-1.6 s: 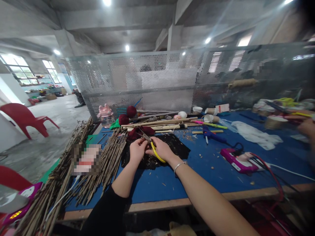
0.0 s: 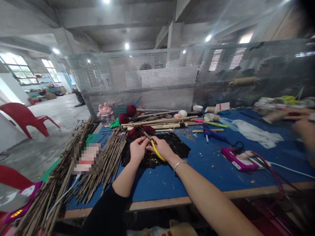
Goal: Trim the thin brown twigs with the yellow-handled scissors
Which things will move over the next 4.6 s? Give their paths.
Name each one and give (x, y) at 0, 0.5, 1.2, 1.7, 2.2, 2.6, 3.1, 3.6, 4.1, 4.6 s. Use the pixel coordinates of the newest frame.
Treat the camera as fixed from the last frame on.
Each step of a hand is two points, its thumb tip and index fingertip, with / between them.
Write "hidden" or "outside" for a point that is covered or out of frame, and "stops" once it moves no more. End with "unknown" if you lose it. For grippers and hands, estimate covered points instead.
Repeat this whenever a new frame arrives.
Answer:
left hand: (148, 139)/(148, 137) (148, 139)/(147, 138) (147, 139)/(146, 138) (147, 138)/(146, 136) (148, 137)/(147, 136) (148, 137)/(148, 136) (147, 137)/(148, 138) (148, 140)/(150, 139) (147, 140)/(149, 144) (147, 140)/(148, 146)

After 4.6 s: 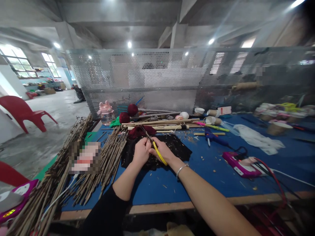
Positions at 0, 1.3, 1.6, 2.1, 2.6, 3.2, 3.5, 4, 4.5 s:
yellow-handled scissors: (154, 144) (166, 139) (160, 143) (157, 148) (157, 148) (156, 148) stops
left hand: (149, 141)/(149, 147) (157, 149)/(158, 152) (151, 144)/(153, 148) (150, 144)/(154, 144) (152, 143)/(155, 145) (149, 143)/(149, 150) (149, 145)/(150, 150) (149, 144)/(149, 150) (148, 143)/(150, 147)
right hand: (147, 151)/(149, 143) (156, 144)/(159, 136) (152, 151)/(154, 139) (149, 160)/(151, 141) (149, 162)/(151, 140) (150, 155)/(152, 146) (150, 153)/(154, 151) (149, 157)/(154, 147) (148, 155)/(152, 147)

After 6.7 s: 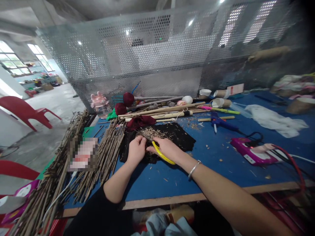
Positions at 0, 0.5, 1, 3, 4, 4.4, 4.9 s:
yellow-handled scissors: (154, 144) (169, 130) (168, 132) (182, 139) (192, 155) stops
thin brown twig: hidden hidden hidden (128, 138) (150, 134) (148, 133) (159, 149)
left hand: (145, 138)/(146, 145) (150, 142)/(151, 140) (119, 160)/(117, 152) (118, 159)/(119, 165) (137, 151)/(141, 152) (147, 153)/(149, 153) (121, 148)/(121, 147)
right hand: (147, 150)/(153, 145) (162, 129)/(166, 127) (162, 129)/(166, 127) (175, 135)/(179, 127) (159, 127)/(159, 131) (149, 128)/(150, 131) (158, 132)/(157, 133)

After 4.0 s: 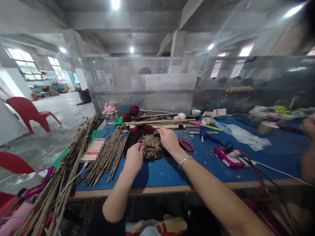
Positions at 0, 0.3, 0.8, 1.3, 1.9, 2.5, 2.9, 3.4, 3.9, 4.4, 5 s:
yellow-handled scissors: (181, 144) (181, 144) (181, 144) (181, 144) (175, 139) (183, 141) (161, 137) (159, 140) (151, 138) (153, 141) (154, 140)
thin brown twig: (152, 136) (151, 134) (158, 146) (150, 155) (148, 140) (148, 140) (151, 145) (154, 143) (147, 140) (150, 141) (150, 140)
left hand: (141, 147)/(144, 149) (149, 149)/(150, 151) (128, 146)/(127, 146) (142, 143)/(143, 150) (151, 136)/(150, 140) (150, 140)/(150, 143) (152, 140)/(151, 142) (155, 143)/(156, 143) (150, 139)/(150, 141) (151, 141)/(151, 144) (150, 141)/(152, 141)
right hand: (159, 131)/(158, 135) (152, 130)/(153, 133) (159, 133)/(157, 135) (155, 144)/(153, 144) (171, 137)/(174, 135) (178, 145)/(179, 137) (155, 144)/(157, 135) (152, 151)/(154, 137) (145, 147)/(147, 132) (146, 147)/(149, 140) (148, 146)/(150, 138)

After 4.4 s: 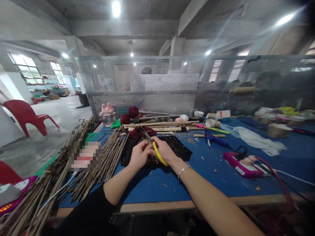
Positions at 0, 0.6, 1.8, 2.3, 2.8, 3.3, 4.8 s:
thin brown twig: (151, 146) (151, 144) (150, 143) (149, 143) (149, 150) (149, 152) (150, 144)
left hand: (152, 146)/(152, 148) (151, 145)/(153, 145) (152, 143)/(152, 145) (150, 144)/(152, 144) (150, 144)/(153, 145) (148, 143)/(151, 145) (150, 144)/(151, 142)

